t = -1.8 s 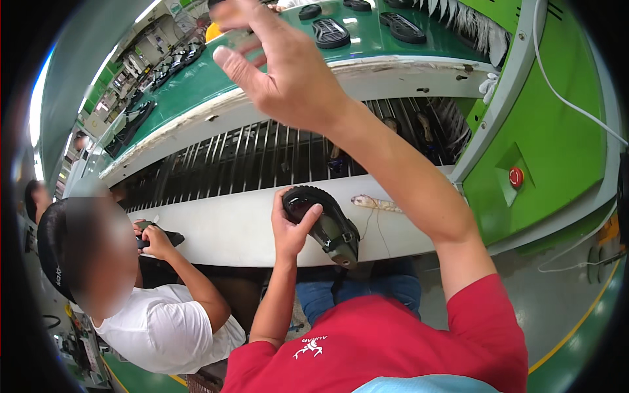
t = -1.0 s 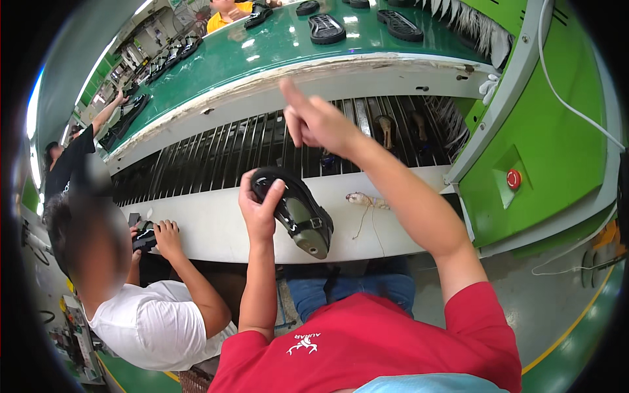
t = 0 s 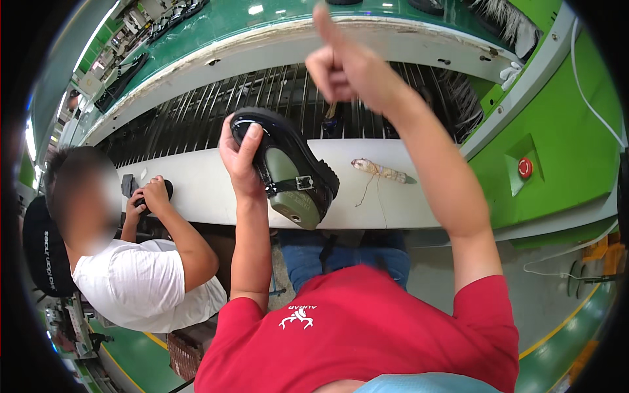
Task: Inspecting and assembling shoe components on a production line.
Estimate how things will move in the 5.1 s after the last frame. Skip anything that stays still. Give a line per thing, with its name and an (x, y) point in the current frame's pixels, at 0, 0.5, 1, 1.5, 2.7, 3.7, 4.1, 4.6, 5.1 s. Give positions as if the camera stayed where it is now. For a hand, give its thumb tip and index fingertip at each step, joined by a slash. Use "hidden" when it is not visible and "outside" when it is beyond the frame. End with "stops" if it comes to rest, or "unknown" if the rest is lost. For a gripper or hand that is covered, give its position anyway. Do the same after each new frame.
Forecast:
black strap shoe with sole on green last: (286, 169) (314, 176) (317, 177) (319, 161) (325, 167) (313, 182) (327, 185) stops
left hand: (255, 125)/(252, 114) (316, 159)/(297, 141) (315, 162)/(293, 138) (333, 201)/(296, 167) (337, 201)/(310, 173) (308, 196)/(289, 181) (298, 125)/(299, 102) (160, 53)/(210, 60) (319, 165)/(310, 136)
right hand: (321, 14)/(335, 95) (305, 196)/(322, 140) (304, 196)/(322, 148) (312, 169)/(333, 145) (337, 161)/(336, 154) (332, 79)/(333, 59) (341, 136)/(329, 119) (522, 47)/(452, 95) (372, 91)/(377, 126)

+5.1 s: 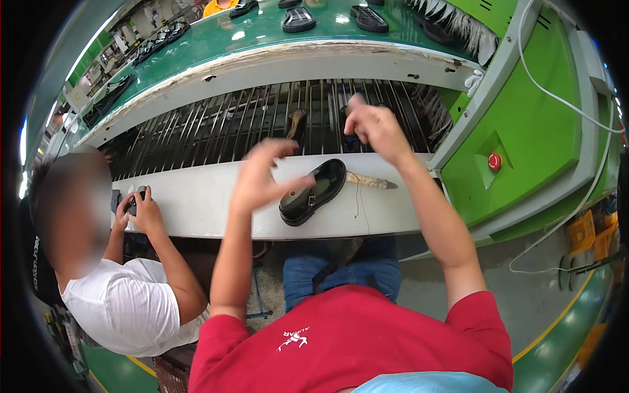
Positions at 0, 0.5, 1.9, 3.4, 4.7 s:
black strap shoe with sole on green last: (313, 192) (271, 179) hidden hidden hidden
knife with string-wrapped handle: (370, 181) (370, 181) (370, 181) (370, 181) (310, 185)
left hand: (303, 173)/(294, 148) (253, 176)/(250, 172) outside outside (297, 195)/(301, 185)
right hand: (347, 103)/(353, 134) (328, 89)/(333, 99) (324, 235)/(333, 239) (308, 216)/(321, 218) (317, 206)/(332, 214)

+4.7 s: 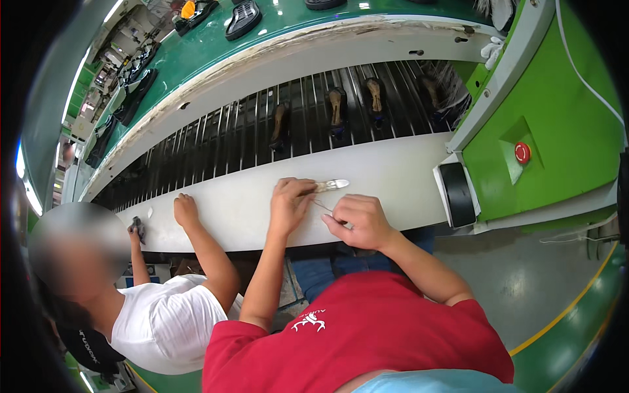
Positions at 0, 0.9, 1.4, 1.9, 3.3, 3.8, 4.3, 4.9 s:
knife with string-wrapped handle: (322, 186) (257, 198) stops
black rubber sole: (325, 3) (325, 3) (325, 3) (325, 3) outside outside (292, 55) (296, 180)
glossy black shoe upper on green last: (337, 111) (337, 111) (337, 111) (337, 111) (337, 111) (324, 125) (362, 166) (361, 166)
left hand: (311, 197)/(313, 187) (117, 282)/(79, 240) unknown
right hand: (330, 214)/(346, 222) (350, 201)/(361, 205) (377, 196)/(379, 193) outside/(312, 8) (335, 129)/(320, 113) (335, 127)/(317, 118) (367, 184)/(387, 162) (352, 62)/(357, 24)

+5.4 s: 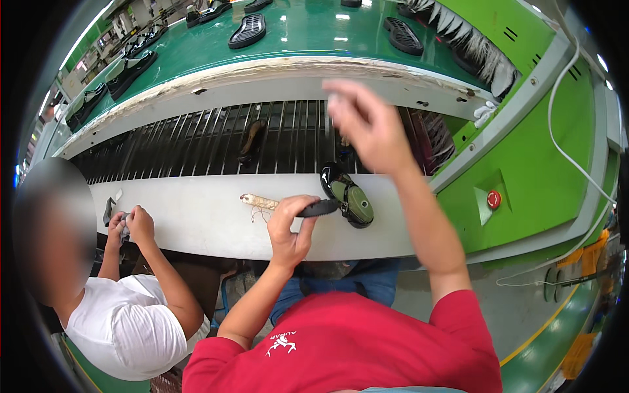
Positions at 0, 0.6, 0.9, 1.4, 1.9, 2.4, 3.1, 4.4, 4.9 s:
knife with string-wrapped handle: (261, 202) (260, 200) (238, 205) stops
black rubber sole: (316, 208) (327, 212) (321, 207) (315, 230) (331, 244) (290, 218) (289, 223) (288, 222) (299, 213)
glossy black shoe upper on green last: (347, 196) (347, 196) (347, 196) (347, 196) (347, 196) (356, 193) (369, 188) (376, 187) (363, 202)
left hand: (315, 211)/(311, 197) (300, 228)/(295, 208) (273, 225)/(262, 211) (319, 246)/(314, 239) (331, 251)/(318, 232) (261, 183)/(261, 181) (264, 192)/(259, 188) (261, 192)/(256, 188) (281, 177)/(273, 175)
right hand: (329, 111)/(327, 90) (355, 231)/(343, 207) (346, 222)/(342, 200) (328, 242)/(334, 236) (353, 243)/(335, 242) (365, 191)/(363, 191) (394, 202)/(376, 194) (401, 198)/(375, 186) (381, 212)/(357, 208)

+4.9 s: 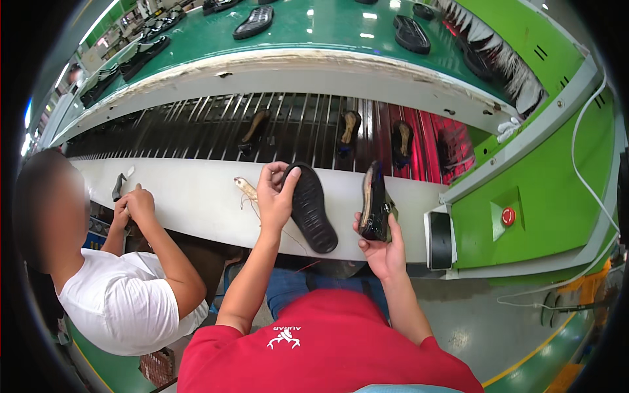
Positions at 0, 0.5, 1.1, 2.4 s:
black rubber sole: (311, 207) (331, 222) (335, 199) (337, 193)
glossy black shoe upper on green last: (376, 203) (420, 198) (401, 221) (346, 231)
left hand: (296, 170)/(288, 167) (332, 238)/(327, 231) (334, 165)/(333, 163) (359, 212)/(345, 175)
right hand: (393, 215)/(369, 208) (396, 225)/(404, 205) (363, 248)/(408, 222) (339, 273)/(364, 233)

